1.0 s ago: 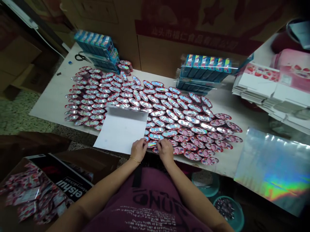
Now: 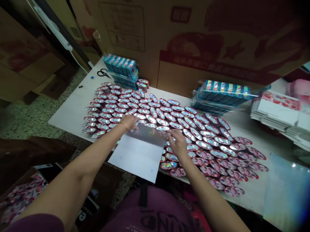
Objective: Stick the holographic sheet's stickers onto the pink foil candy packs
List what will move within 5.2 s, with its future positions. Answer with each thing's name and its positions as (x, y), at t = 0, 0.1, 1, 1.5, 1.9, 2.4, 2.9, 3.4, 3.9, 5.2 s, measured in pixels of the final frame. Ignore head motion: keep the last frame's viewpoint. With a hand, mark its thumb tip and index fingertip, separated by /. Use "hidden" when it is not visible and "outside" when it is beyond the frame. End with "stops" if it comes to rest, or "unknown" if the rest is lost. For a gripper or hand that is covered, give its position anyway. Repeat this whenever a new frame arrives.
white-backed holographic sticker sheet: (139, 151) (139, 154) (136, 157) (139, 153) (139, 146) (139, 145) (139, 145) (139, 145) (142, 146) (140, 147)
holographic sticker strip: hidden hidden hidden hidden (136, 141) (189, 167) (182, 172) (182, 173) (180, 172) (180, 172)
left hand: (139, 127)/(139, 120) (137, 131)/(139, 122) (123, 129)/(122, 130) (124, 128)/(123, 128) (128, 122)/(128, 123) (183, 166)/(182, 166) (176, 174)/(176, 167) (177, 174)/(178, 168) (141, 134)/(142, 126) (156, 142)/(159, 140)
right hand: (170, 135)/(166, 131) (164, 134)/(161, 131) (152, 132)/(151, 132) (132, 130)/(129, 126) (141, 145)/(139, 145) (198, 172)/(196, 172) (191, 173)/(189, 174) (191, 174)/(188, 169) (192, 164)/(186, 159) (176, 154)/(175, 158)

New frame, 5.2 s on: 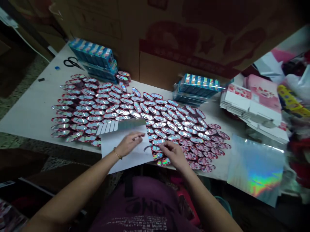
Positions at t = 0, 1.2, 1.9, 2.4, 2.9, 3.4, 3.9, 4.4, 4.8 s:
white-backed holographic sticker sheet: (125, 144) (125, 143) (125, 143) (125, 143) (131, 151) (128, 153) (130, 148) stops
holographic sticker strip: (151, 146) (178, 156) (173, 153) (171, 154) hidden hidden hidden hidden hidden
holographic sticker strip: hidden hidden hidden hidden hidden hidden (140, 137) (184, 154) (186, 149)
left hand: (140, 137)/(144, 135) (176, 154)/(172, 156) (169, 153)/(168, 150) (157, 141)/(155, 136) (121, 132)/(120, 127) (117, 132)/(115, 131) (128, 123)/(127, 122) (181, 155)/(178, 152) (181, 148)/(181, 145)
right hand: (161, 146)/(160, 150) (186, 158)/(185, 160) (179, 153)/(179, 155) (181, 160)/(173, 153) (146, 128)/(142, 124) (123, 133)/(121, 130) (148, 138)/(146, 140) (192, 156)/(188, 158) (193, 148)/(191, 150)

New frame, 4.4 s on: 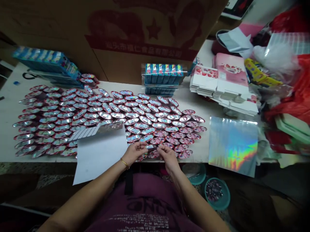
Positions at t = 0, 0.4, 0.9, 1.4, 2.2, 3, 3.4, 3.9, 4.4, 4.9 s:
white-backed holographic sticker sheet: (100, 151) (100, 151) (100, 151) (100, 151) (105, 156) (103, 155) (103, 155) (103, 155) (103, 155) (103, 158)
holographic sticker strip: (152, 147) (159, 141) (158, 140) (157, 141) hidden hidden hidden hidden hidden hidden
holographic sticker strip: hidden hidden hidden hidden hidden (140, 148) (155, 154) (156, 154) (156, 155) hidden
left hand: (148, 149)/(148, 145) (155, 141)/(154, 138) (154, 140)/(152, 136) (141, 142)/(145, 136) (95, 137)/(93, 133) (134, 152)/(136, 149) (151, 155)/(150, 152) (150, 157)/(150, 152) (124, 145)/(129, 139) (98, 138)/(96, 134)
right hand: (158, 148)/(158, 150) (165, 139)/(164, 141) (166, 138)/(165, 138) (168, 143)/(163, 140) (100, 134)/(98, 131) (145, 148)/(145, 152) (162, 153)/(161, 155) (164, 150)/(162, 148) (168, 150)/(162, 147) (104, 131)/(101, 129)

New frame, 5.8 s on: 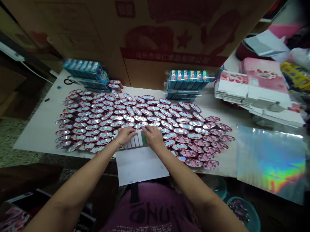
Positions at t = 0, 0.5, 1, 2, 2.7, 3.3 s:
white-backed holographic sticker sheet: (141, 157) (140, 155) (153, 155) (155, 152) (155, 152) (154, 158)
holographic sticker strip: hidden (146, 139) (176, 153) (195, 160) (193, 154) hidden
left hand: (137, 132)/(136, 135) (140, 130)/(138, 132) (164, 149)/(168, 145) (190, 157)/(188, 160) (187, 153)/(185, 148) (149, 135)/(148, 132)
right hand: (145, 134)/(143, 129) (149, 142)/(148, 141) (187, 155)/(185, 158) (204, 161)/(203, 165) (201, 156)/(197, 151) (172, 136)/(167, 131)

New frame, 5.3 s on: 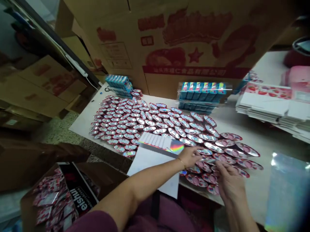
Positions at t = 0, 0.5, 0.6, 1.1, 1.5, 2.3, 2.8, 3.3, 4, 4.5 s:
white-backed holographic sticker sheet: (157, 164) (157, 164) (157, 164) (157, 164) (149, 158) stops
holographic sticker strip: (208, 160) (189, 150) (189, 151) (190, 151) (185, 149) hidden hidden hidden hidden hidden
holographic sticker strip: hidden hidden hidden hidden hidden hidden (177, 140) (195, 174) (197, 178) (195, 177)
right hand: (213, 161)/(215, 160) (197, 152)/(195, 154) (197, 153)/(195, 155) (198, 154)/(196, 150) (192, 153)/(188, 146) (159, 139)/(158, 140) (184, 141)/(183, 143) (205, 177)/(204, 179) (207, 182)/(204, 183) (208, 191)/(202, 179)

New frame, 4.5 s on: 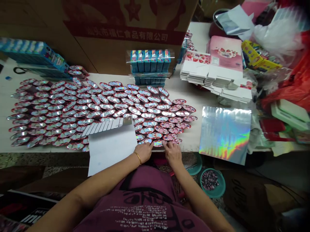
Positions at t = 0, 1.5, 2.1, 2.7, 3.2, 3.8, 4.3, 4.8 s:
holographic sticker strip: hidden (121, 124) (159, 134) (171, 137) (169, 137) hidden hidden hidden
holographic sticker strip: hidden hidden hidden hidden hidden hidden (127, 125) (152, 129)
left hand: (150, 150)/(154, 145) (112, 125)/(112, 120) (156, 134)/(154, 137) (167, 137)/(164, 140) (152, 129)/(153, 127) (120, 124)/(118, 121) (119, 123)/(118, 119) (147, 131)/(148, 129)
right hand: (167, 149)/(163, 142) (123, 122)/(123, 123) (166, 134)/(166, 134) (177, 136)/(176, 137) (176, 143)/(173, 136) (129, 120)/(126, 118) (130, 124)/(127, 125) (157, 128)/(156, 130)

